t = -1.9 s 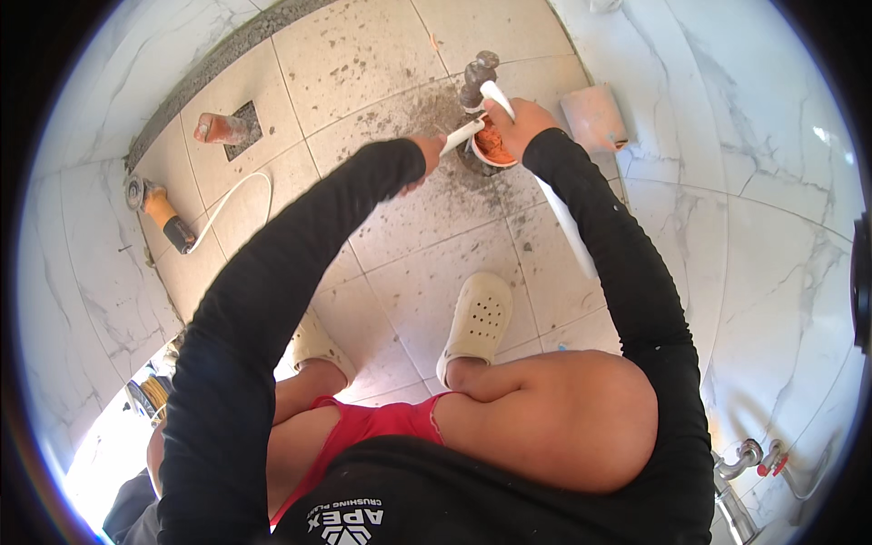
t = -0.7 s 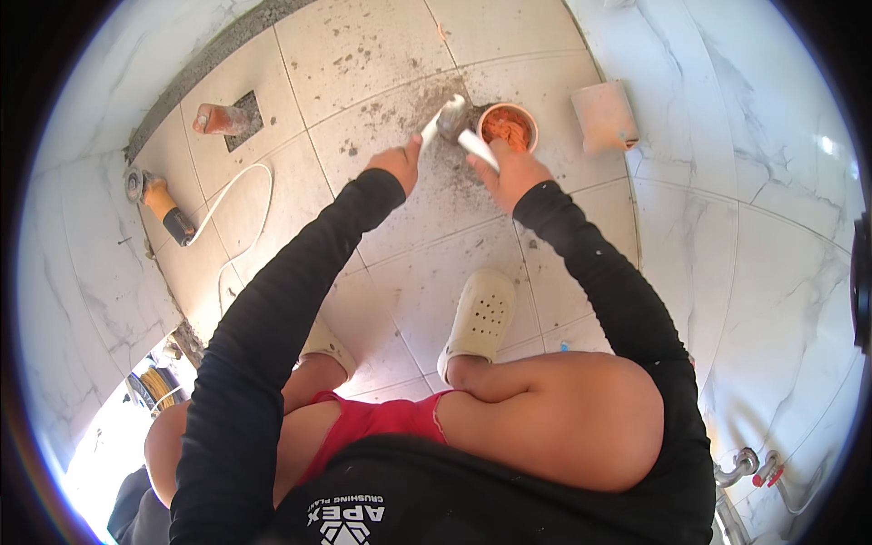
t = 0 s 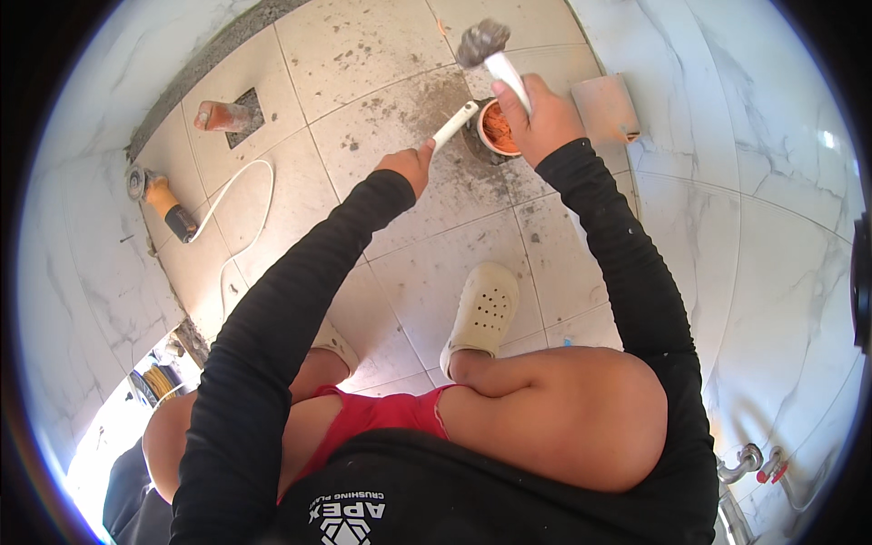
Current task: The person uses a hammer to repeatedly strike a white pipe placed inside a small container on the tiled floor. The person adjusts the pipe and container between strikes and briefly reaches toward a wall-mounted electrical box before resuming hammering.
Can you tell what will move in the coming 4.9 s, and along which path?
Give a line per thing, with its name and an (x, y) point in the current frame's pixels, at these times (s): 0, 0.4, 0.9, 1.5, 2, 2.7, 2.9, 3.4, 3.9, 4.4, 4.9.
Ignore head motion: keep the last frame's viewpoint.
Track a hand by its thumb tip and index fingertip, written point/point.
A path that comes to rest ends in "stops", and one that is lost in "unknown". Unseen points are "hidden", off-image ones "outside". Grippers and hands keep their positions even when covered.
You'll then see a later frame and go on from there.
ball-peen hammer with white handle: (503, 71) (504, 107) (533, 102) (524, 100) (531, 120) (539, 110) (505, 118) (528, 130) (579, 174) (566, 58) (533, 71)
short white pipe with a nail through its end: (452, 125) (458, 127) (454, 126) (450, 128) (457, 123) (450, 124) (452, 128) (445, 101) (459, 104) (461, 99) (460, 108)
left hand: (432, 141)/(412, 172) (440, 139)/(418, 168) (428, 143)/(402, 163) (424, 146)/(400, 171) (436, 137)/(410, 166) (425, 140)/(398, 161) (426, 143)/(399, 165) (424, 98)/(390, 137) (436, 102)/(400, 126) (435, 98)/(401, 123) (438, 107)/(405, 127)
right hand: (499, 97)/(519, 105) (500, 119)/(513, 116) (528, 117)/(543, 130) (511, 125)/(524, 124) (526, 134)/(536, 139) (527, 123)/(533, 123) (499, 131)/(512, 124) (525, 146)/(536, 157) (569, 187)/(575, 210) (548, 72)/(564, 93) (514, 80)/(528, 98)

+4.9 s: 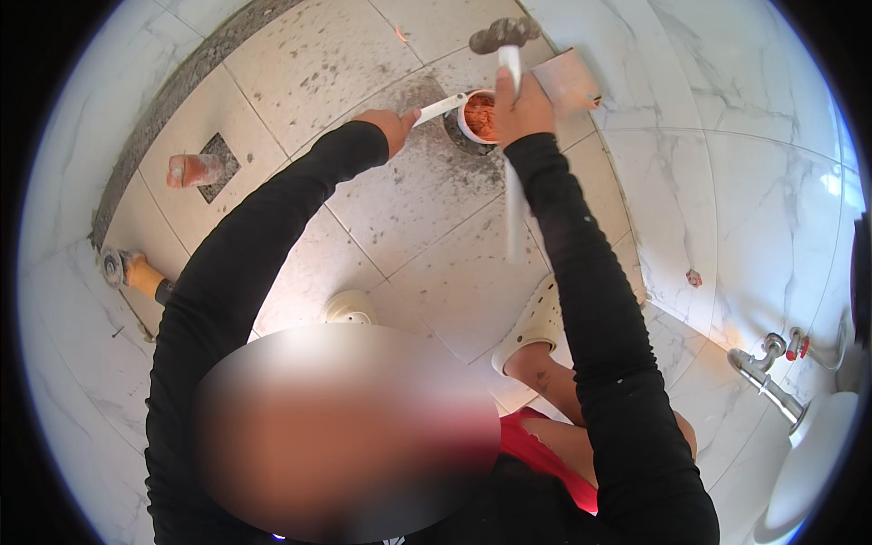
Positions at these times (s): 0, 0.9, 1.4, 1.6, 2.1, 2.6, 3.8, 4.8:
ball-peen hammer with white handle: (511, 63) (471, 88) (521, 110) (519, 95) (490, 55) (512, 25) (532, 82) (524, 111)
short white pipe with a nail through its end: (439, 109) (429, 111) (444, 97) (445, 94) (445, 94) (447, 93) (447, 97) (433, 97)
left hand: (421, 112)/(387, 138) (416, 107)/(384, 142) (431, 94)/(398, 130) (435, 93)/(402, 121) (445, 92)/(405, 127) (443, 93)/(407, 128) (422, 111)/(406, 115) (412, 98)/(382, 135)
right hand: (498, 74)/(507, 88) (465, 96)/(478, 98) (516, 121)/(518, 142) (515, 105)/(519, 124) (484, 64)/(504, 86) (497, 38)/(517, 61) (525, 94)/(532, 113) (518, 121)/(517, 147)

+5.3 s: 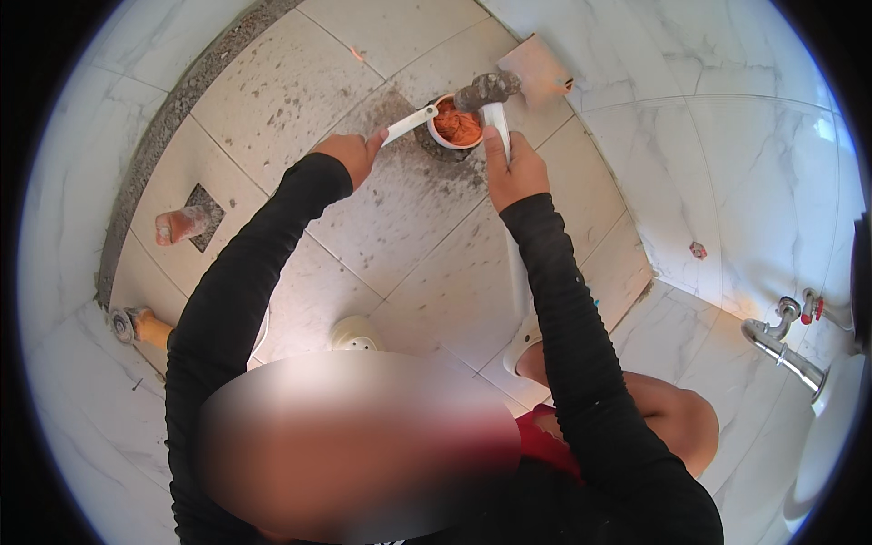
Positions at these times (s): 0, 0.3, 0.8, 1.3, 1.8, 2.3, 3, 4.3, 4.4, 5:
ball-peen hammer with white handle: (495, 119) (486, 124) (468, 125) (459, 132) (478, 113) (476, 129) (490, 145) (462, 85) (496, 48) (455, 73)
short white pipe with a nail through its end: (409, 124) (411, 119) (407, 122) (405, 118) (406, 124) (401, 127) (411, 108) (415, 104) stops
left hand: (381, 133)/(351, 162) (386, 127)/(355, 157) (392, 127)/(355, 154) (382, 125)/(349, 152) (381, 132)/(347, 160) (383, 139)/(358, 156) (399, 119)/(364, 138) (409, 105)/(360, 128) stops
right hand: (489, 132)/(496, 152) (479, 135)/(487, 155) (469, 124)/(478, 141) (452, 140)/(465, 157) (465, 125)/(482, 134) (470, 139)/(473, 159) (484, 159)/(488, 178) (463, 85)/(480, 105) (473, 64)/(484, 85) (443, 75)/(469, 102)

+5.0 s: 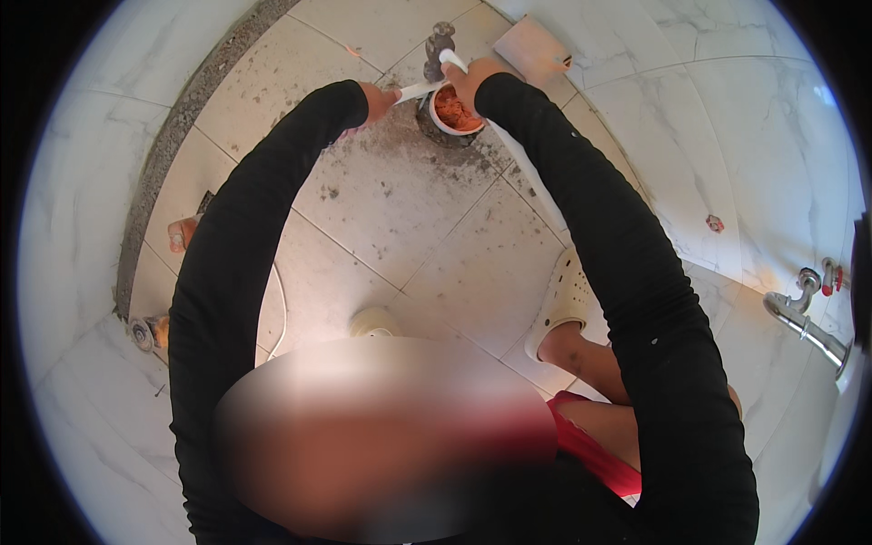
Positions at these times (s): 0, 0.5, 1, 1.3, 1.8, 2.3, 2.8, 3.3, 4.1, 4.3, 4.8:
ball-peen hammer with white handle: (451, 60) (470, 43) (501, 116) (498, 109) (477, 50) (480, 65) (488, 107) (494, 64) (490, 76) (487, 74) (488, 94)
left hand: (405, 92)/(364, 123) (387, 84)/(356, 111) (395, 104)/(360, 130) (399, 107)/(362, 136) (404, 98)/(367, 125) (387, 106)/(357, 142) (408, 99)/(377, 133) (405, 103)/(379, 132) (413, 102)/(382, 126) (402, 90)/(376, 134) (408, 92)/(382, 137)
right hand: (439, 63)/(469, 88) (459, 48)/(477, 84) (494, 124)/(495, 151) (494, 119)/(499, 142) (464, 57)/(487, 76) (474, 72)/(485, 100) (483, 116)/(492, 139) (490, 74)/(494, 103) (466, 85)/(477, 98) (479, 86)/(490, 107) (485, 104)/(495, 136)

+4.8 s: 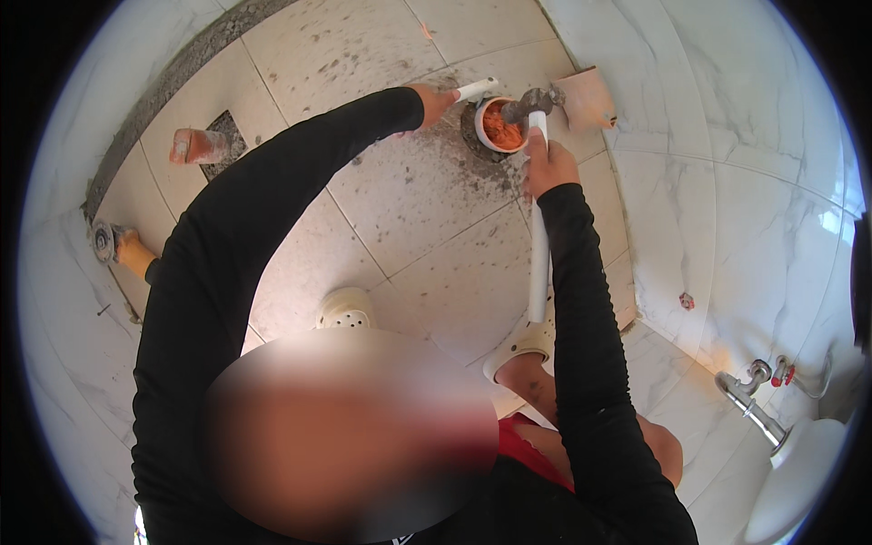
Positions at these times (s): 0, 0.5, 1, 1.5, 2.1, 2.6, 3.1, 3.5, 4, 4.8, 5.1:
ball-peen hammer with white handle: (538, 124) (522, 77) (520, 81) (561, 144) (556, 97) (538, 63) (524, 96) (549, 132) (529, 50) (497, 84) (529, 96)
short white pipe with a nail through its end: (474, 89) (479, 92) (477, 97) (446, 127) (465, 98) (464, 99) (464, 93) (460, 99) (455, 101) (446, 98) (462, 99)
left hand: (467, 92)/(422, 124) (468, 102)/(451, 104) (450, 115)/(443, 113) (428, 141)/(399, 167) (457, 111)/(415, 131) (451, 115)/(414, 133) (456, 94)/(424, 133) (450, 110)/(408, 137) (441, 109)/(405, 143) (436, 99)/(408, 146) (446, 108)/(416, 142)
right hand: (533, 131)/(528, 163) (513, 74)/(537, 100) (512, 87)/(527, 115) (559, 153)/(546, 181) (549, 108)/(549, 130) (520, 76)/(534, 96) (516, 105)/(522, 130) (543, 143)/(540, 170) (520, 71)/(536, 92) (489, 93)/(511, 116) (524, 106)/(535, 130)

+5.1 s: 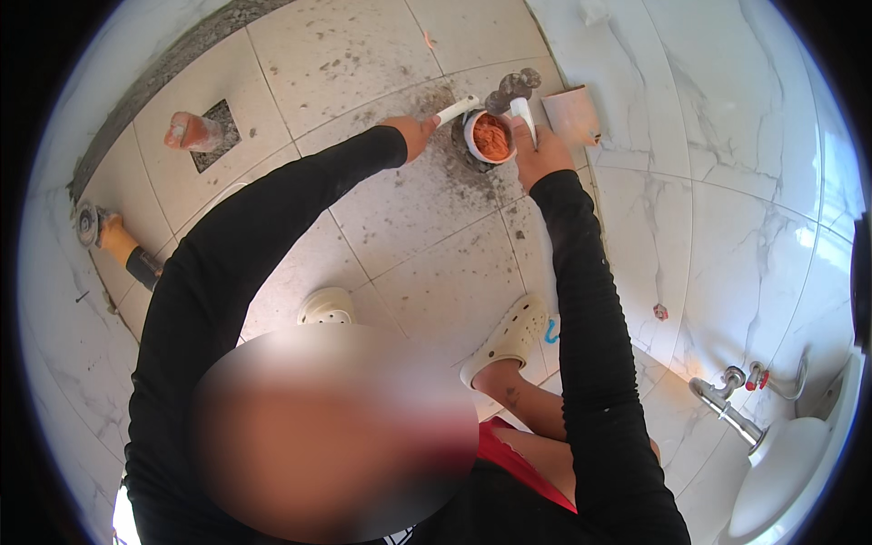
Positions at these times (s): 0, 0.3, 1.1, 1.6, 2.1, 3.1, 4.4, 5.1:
ball-peen hammer with white handle: (522, 110) (541, 72) (524, 116) (503, 84) (585, 156) (524, 116) (560, 212) (563, 227)
short white pipe with a nail through its end: (455, 109) (457, 110) (458, 106) (462, 105) (438, 104) (446, 138) (418, 179) (383, 152)
left hand: (439, 116)/(407, 147) (432, 125)/(419, 126) (450, 118)/(409, 133) (439, 120)/(432, 112) (421, 106)/(386, 144) (437, 154)/(411, 194) (401, 217)/(375, 228) (367, 181)/(341, 184)
right hand: (516, 120)/(524, 144) (530, 84)/(541, 106) (519, 127)/(520, 151) (495, 80)/(514, 104) (585, 167)/(592, 172) (525, 126)/(522, 146) (554, 219)/(561, 216) (556, 233)/(565, 231)

